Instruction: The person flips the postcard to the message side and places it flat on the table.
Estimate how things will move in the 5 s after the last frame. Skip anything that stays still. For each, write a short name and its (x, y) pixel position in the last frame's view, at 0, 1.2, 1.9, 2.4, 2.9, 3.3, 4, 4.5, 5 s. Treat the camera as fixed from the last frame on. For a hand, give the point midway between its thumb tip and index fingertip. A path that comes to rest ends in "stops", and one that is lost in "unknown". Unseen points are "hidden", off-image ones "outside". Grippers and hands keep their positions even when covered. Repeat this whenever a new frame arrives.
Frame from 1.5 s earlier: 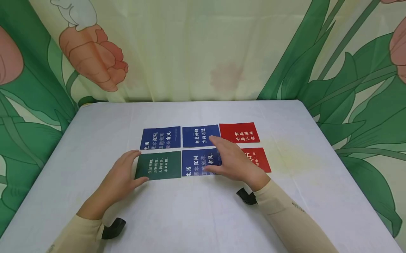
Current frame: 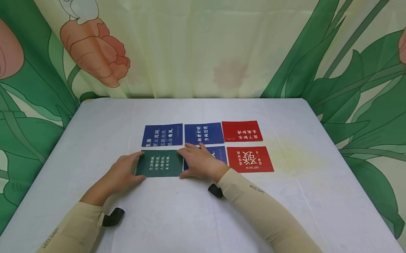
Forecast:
green postcard with white back: (160, 163) (160, 162) (160, 160) (160, 158) (159, 156) (159, 153) (158, 155) (159, 152) (159, 148)
left hand: (146, 166) (145, 167) (144, 165) (144, 163) (141, 158) (138, 156) (133, 154) (137, 155) (138, 155)
right hand: (179, 165) (179, 164) (179, 162) (179, 160) (180, 156) (178, 153) (182, 145) (182, 148) (181, 148)

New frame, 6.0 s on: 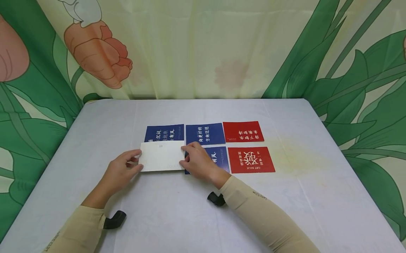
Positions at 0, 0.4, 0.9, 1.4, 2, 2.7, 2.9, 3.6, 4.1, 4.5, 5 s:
left hand: (142, 160) (143, 163) (143, 166) (143, 167) (143, 166) (146, 166) (146, 167) (147, 165) (155, 160) (170, 162) (186, 162)
right hand: (183, 155) (182, 158) (182, 160) (182, 161) (182, 161) (182, 161) (181, 161) (181, 162) (188, 162) (210, 161) (220, 163)

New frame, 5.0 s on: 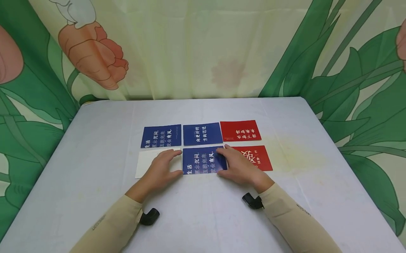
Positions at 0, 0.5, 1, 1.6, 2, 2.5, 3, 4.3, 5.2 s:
left hand: (184, 162) (188, 164) (188, 165) (188, 165) (187, 163) (186, 158) (182, 152) (183, 156) (185, 162)
right hand: (218, 162) (219, 162) (219, 164) (219, 164) (220, 162) (222, 157) (225, 149) (226, 151) (225, 156)

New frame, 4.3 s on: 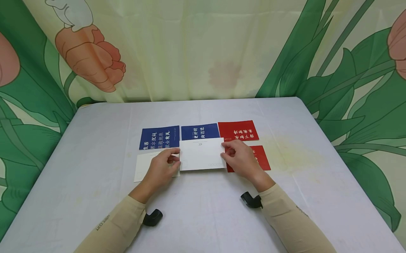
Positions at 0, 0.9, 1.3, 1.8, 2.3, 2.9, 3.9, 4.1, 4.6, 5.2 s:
left hand: (181, 157) (183, 162) (184, 163) (184, 164) (183, 164) (184, 163) (185, 164) (185, 164) (185, 163) (190, 165)
right hand: (224, 151) (223, 156) stops

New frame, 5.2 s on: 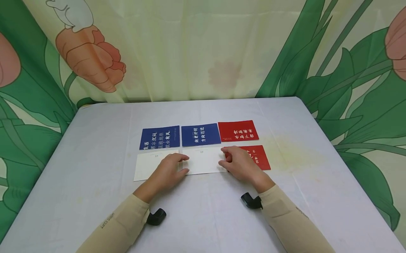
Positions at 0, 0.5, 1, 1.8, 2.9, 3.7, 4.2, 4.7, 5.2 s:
left hand: (190, 165) (197, 164) (209, 164) (229, 163) (231, 162) (233, 162) (235, 164) stops
right hand: (222, 158) (228, 158) (241, 161) (253, 159) (257, 161) stops

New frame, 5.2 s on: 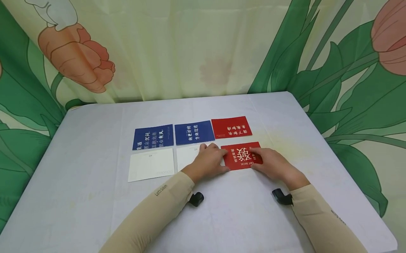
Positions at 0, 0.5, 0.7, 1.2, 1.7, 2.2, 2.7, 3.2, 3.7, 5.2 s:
red postcard with white back: (242, 156) (242, 155) (243, 153) (243, 150) (245, 148) (244, 144) (243, 145) (241, 148) (240, 151) (240, 154)
left hand: (231, 162) (231, 163) (230, 163) (231, 160) (228, 156) (228, 149) (227, 148) (225, 151) (225, 154) (224, 156)
right hand: (253, 159) (254, 160) (257, 157) (259, 152) (266, 139) (267, 140) (265, 141) (262, 144) (260, 148) (259, 150)

